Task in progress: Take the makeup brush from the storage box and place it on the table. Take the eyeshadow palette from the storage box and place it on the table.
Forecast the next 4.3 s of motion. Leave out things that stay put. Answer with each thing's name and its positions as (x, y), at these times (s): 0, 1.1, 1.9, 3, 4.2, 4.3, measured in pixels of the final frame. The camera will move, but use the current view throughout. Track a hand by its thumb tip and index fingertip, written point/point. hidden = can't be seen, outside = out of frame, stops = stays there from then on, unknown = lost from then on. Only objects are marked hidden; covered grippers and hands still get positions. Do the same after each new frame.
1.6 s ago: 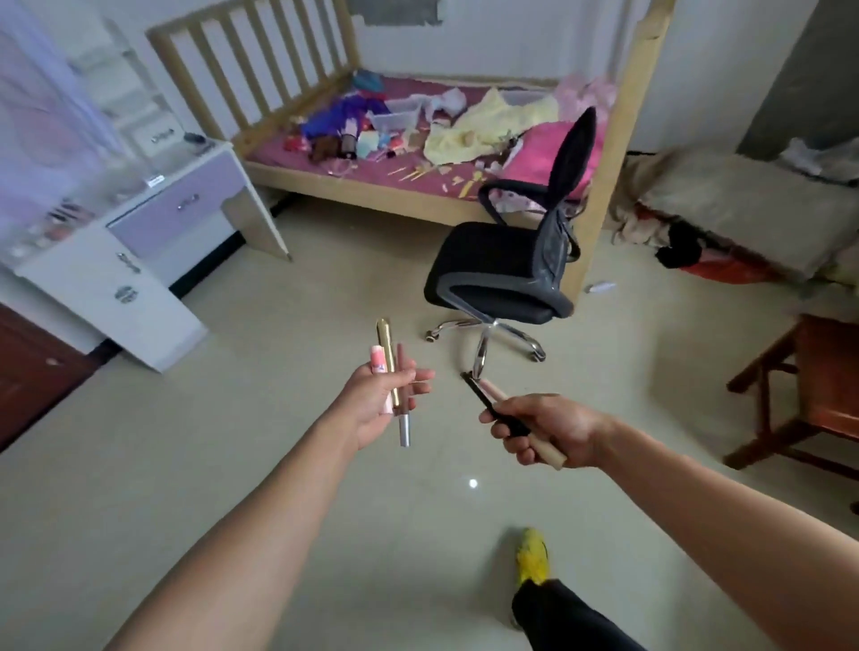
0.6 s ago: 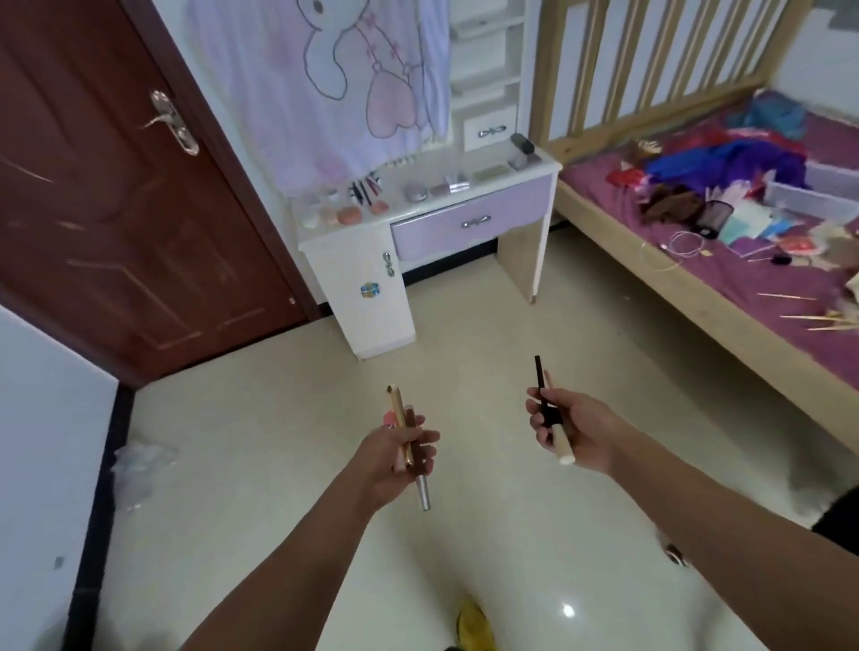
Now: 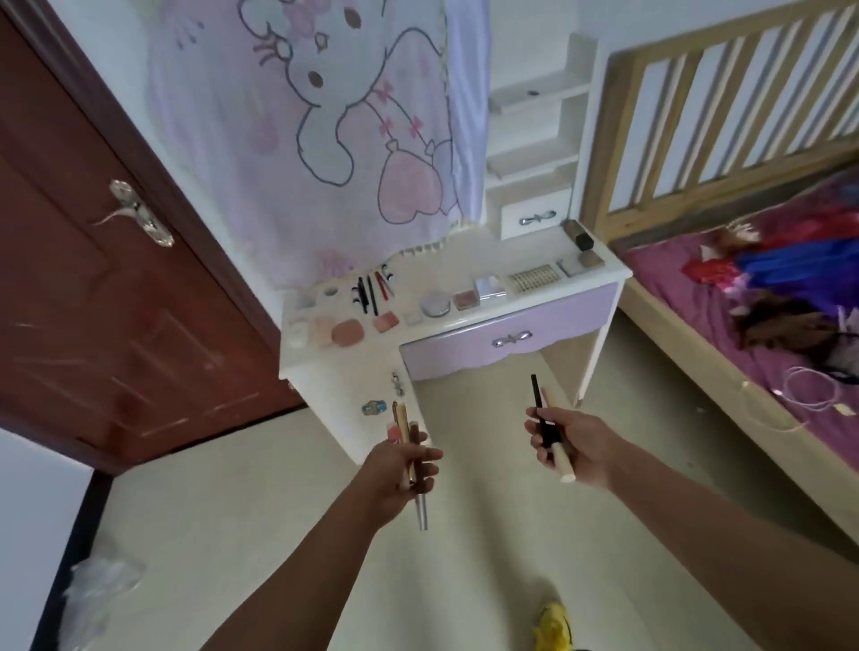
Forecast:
bunch of gold, pink and silver makeup sticks: (409, 459) (388, 262) (403, 260) (403, 272) hidden hidden
bunch of black pencil, peach tube and cream-handled brush: (550, 431) (436, 248) (424, 260) (415, 242) hidden hidden
left hand: (430, 460)/(426, 442) (397, 274)/(394, 277) (407, 276)/(403, 276) (347, 291)/(342, 298) outside outside
right hand: (533, 418)/(529, 416) (436, 255)/(436, 258) (427, 267)/(433, 267) (382, 257)/(389, 262) outside outside

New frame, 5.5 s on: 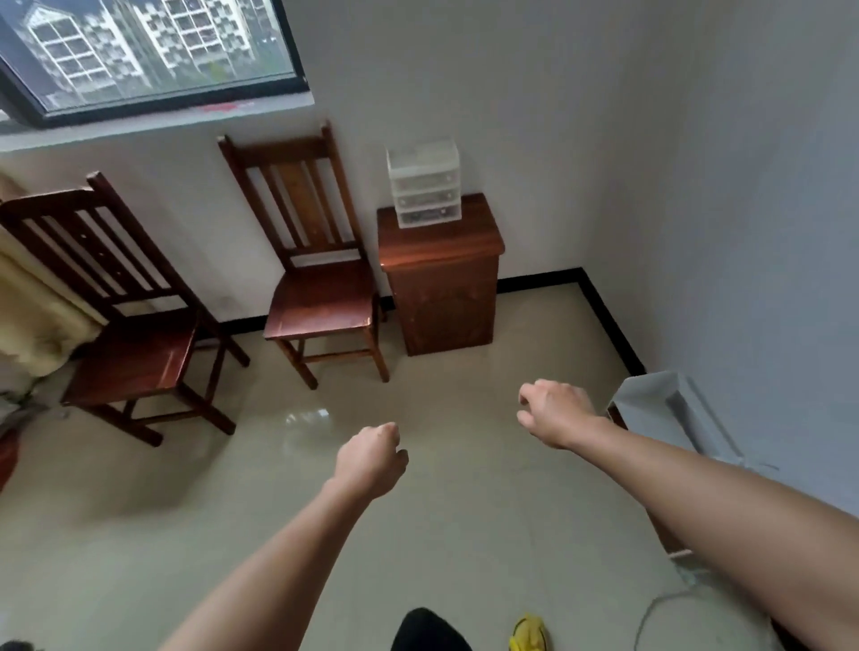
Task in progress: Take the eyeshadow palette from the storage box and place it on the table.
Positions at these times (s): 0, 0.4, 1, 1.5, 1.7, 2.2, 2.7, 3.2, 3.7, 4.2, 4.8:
pink lip gloss tube: hidden hidden hidden hidden hidden hidden (434, 202) (434, 202) (437, 213) (444, 193) (420, 184)
left hand: (401, 446)/(393, 440) (357, 319)/(353, 321) (374, 221)/(372, 222) (393, 209)/(391, 213) (400, 204)/(399, 205) (404, 215)/(405, 213) (405, 234)/(404, 236) (396, 223)/(397, 226) (403, 216)/(407, 219) (417, 234)/(420, 224) (411, 211)/(415, 212)
right hand: (519, 405)/(524, 399) (458, 292)/(462, 293) (450, 212)/(454, 213) (454, 196)/(462, 198) (454, 202)/(458, 203) (451, 207)/(453, 205) (456, 227)/(463, 229) (441, 223)/(435, 216) (444, 231)/(445, 232) (446, 210)/(450, 217) (430, 205)/(430, 208)

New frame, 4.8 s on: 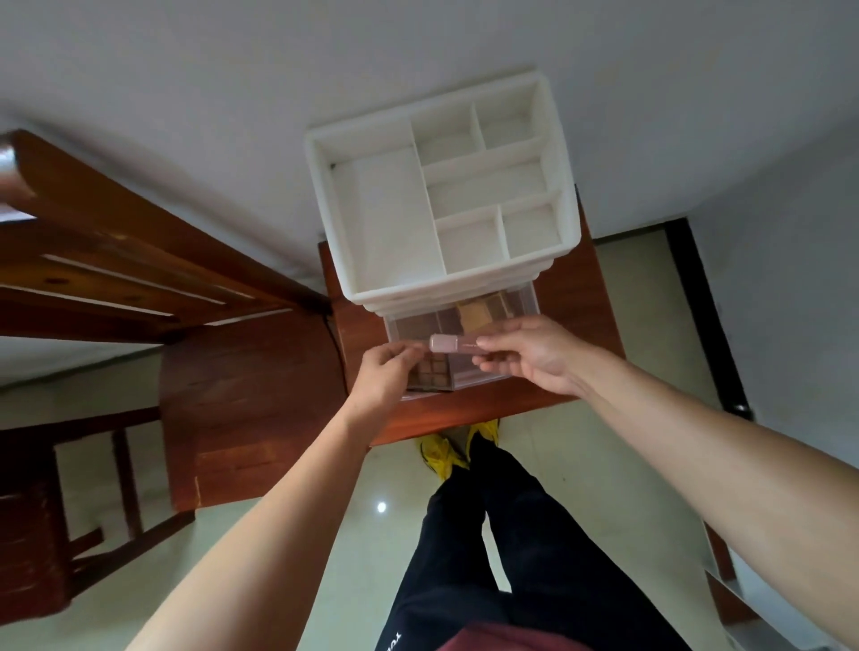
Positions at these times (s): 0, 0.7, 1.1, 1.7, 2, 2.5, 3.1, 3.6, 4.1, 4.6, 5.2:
clear plastic drawer: (464, 344) (464, 344) (464, 344) (468, 341) (455, 322) (456, 304) (452, 339) hidden hidden hidden hidden
dark nine-pan eyeshadow palette: (429, 370) (401, 386) (383, 404) (371, 410) (345, 415) (326, 434) (248, 520) outside outside outside outside
pink lip gloss tube: (456, 345) (412, 373) (391, 387) (385, 393) (359, 399) (338, 417) (251, 502) outside outside outside outside
tan makeup palette: (483, 314) (475, 309) (471, 329) (554, 353) (527, 324) (519, 304) (439, 387) outside outside outside outside
left hand: (422, 348)/(434, 354) (407, 372)/(407, 366) (386, 386)/(389, 381) (381, 386)/(388, 385) (354, 393)/(358, 391) (333, 412)/(337, 409) (245, 494)/(258, 482) outside outside outside outside
right hand: (476, 347)/(472, 340) (455, 324)/(509, 289) (469, 309)/(480, 313) (559, 352)/(544, 352) (530, 326)/(504, 323) (515, 307)/(502, 310) (436, 378)/(441, 380) outside outside outside outside

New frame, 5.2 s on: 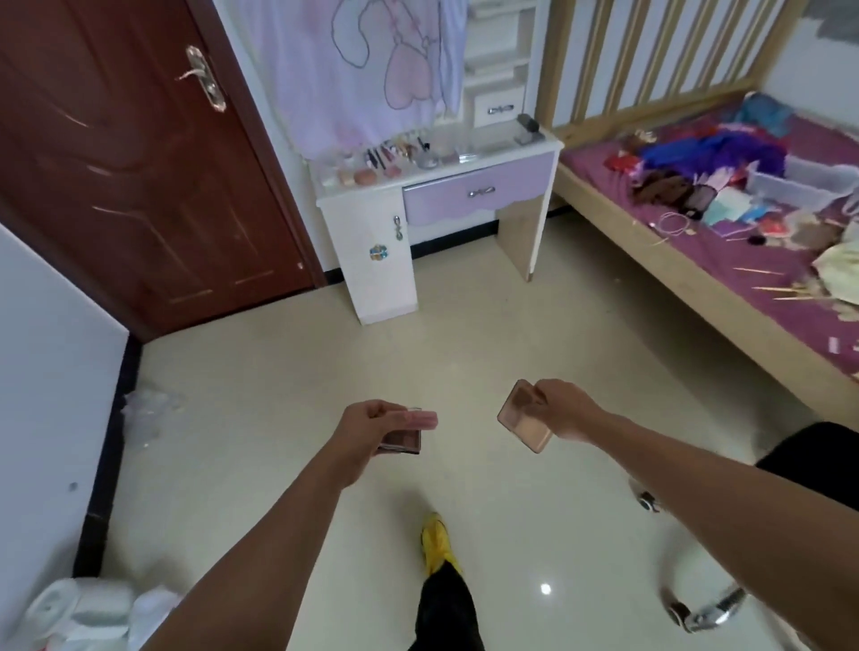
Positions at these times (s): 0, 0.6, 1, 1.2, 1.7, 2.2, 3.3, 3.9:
dark nine-pan eyeshadow palette: (399, 436) (405, 209) (420, 153) (417, 139) (421, 107) (438, 121) (442, 140) (442, 141)
pink lip gloss tube: (415, 420) (416, 211) (428, 156) (423, 144) (427, 113) (443, 128) (451, 136) (451, 136)
tan makeup palette: (526, 415) (498, 247) (490, 176) (480, 160) (474, 130) (468, 139) (467, 141) (466, 132)
left hand: (419, 418)/(415, 417) (421, 195)/(420, 209) (432, 143)/(430, 152) (427, 130)/(426, 140) (433, 98)/(430, 108) (452, 112)/(443, 123) (437, 138)/(434, 140) (427, 119)/(423, 121)
right hand: (528, 408)/(542, 412) (496, 234)/(504, 238) (489, 165)/(495, 167) (479, 150)/(483, 150) (471, 118)/(476, 122) (468, 129)/(471, 132) (466, 131)/(474, 131) (466, 118)/(467, 120)

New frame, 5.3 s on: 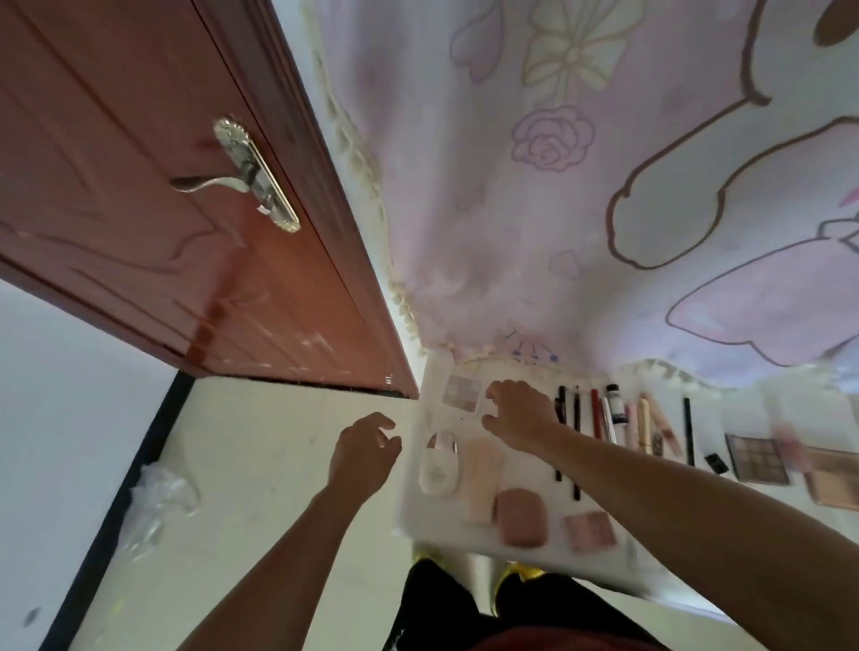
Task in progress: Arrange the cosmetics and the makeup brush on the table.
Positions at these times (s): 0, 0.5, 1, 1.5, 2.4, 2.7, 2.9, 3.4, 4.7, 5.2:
small white palette with clear lid: (462, 392) (456, 385) (475, 348) (496, 250) (472, 218) (475, 233) (481, 243) (473, 278) (460, 348) (462, 376)
left hand: (396, 436)/(391, 427) (373, 367)/(375, 360) (422, 307)/(423, 300) (480, 218)/(484, 210) (444, 217)/(462, 196) (440, 234)/(462, 200) (444, 251)/(464, 204) (439, 285)/(458, 245) (455, 365)/(456, 365) (451, 387)/(444, 383)
right hand: (484, 412)/(488, 389) (460, 396)/(473, 367) (485, 339)/(489, 338) (518, 229)/(523, 230) (491, 230)/(504, 219) (486, 255)/(500, 231) (497, 262)/(506, 236) (526, 239)/(508, 255) (475, 309)/(476, 326) (485, 334)/(486, 343)

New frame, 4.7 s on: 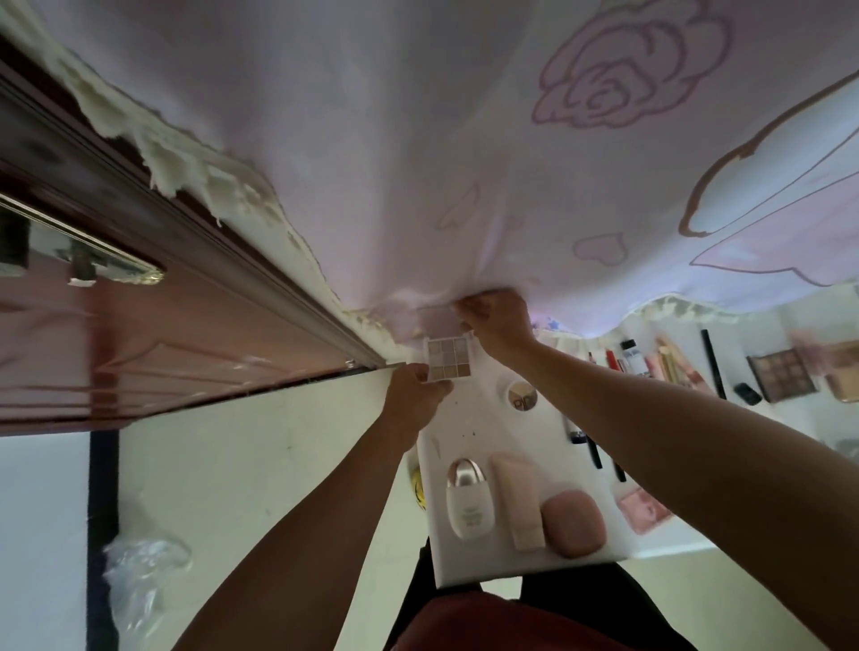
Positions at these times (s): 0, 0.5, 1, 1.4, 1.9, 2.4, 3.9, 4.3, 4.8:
small white palette with clear lid: (448, 357) (462, 392) (463, 370) stops
small round concealer pot: (522, 396) (522, 396) (522, 396) (522, 396) (522, 405) (515, 435) (506, 352) (513, 344) (514, 357)
left hand: (455, 389)/(453, 384) (454, 411)/(447, 411) (456, 390)/(445, 392) (445, 398)/(433, 386) (437, 412)/(436, 402) (431, 407)/(431, 399) (505, 354)/(475, 385) (502, 338)/(472, 373) (508, 358)/(489, 392)
right hand: (453, 304)/(459, 323) (476, 334)/(480, 344) (469, 309)/(470, 314) (513, 370)/(515, 348) (523, 406)/(525, 386) (502, 444)/(529, 418) (499, 395)/(519, 333) (504, 395)/(517, 294) (506, 399)/(520, 311)

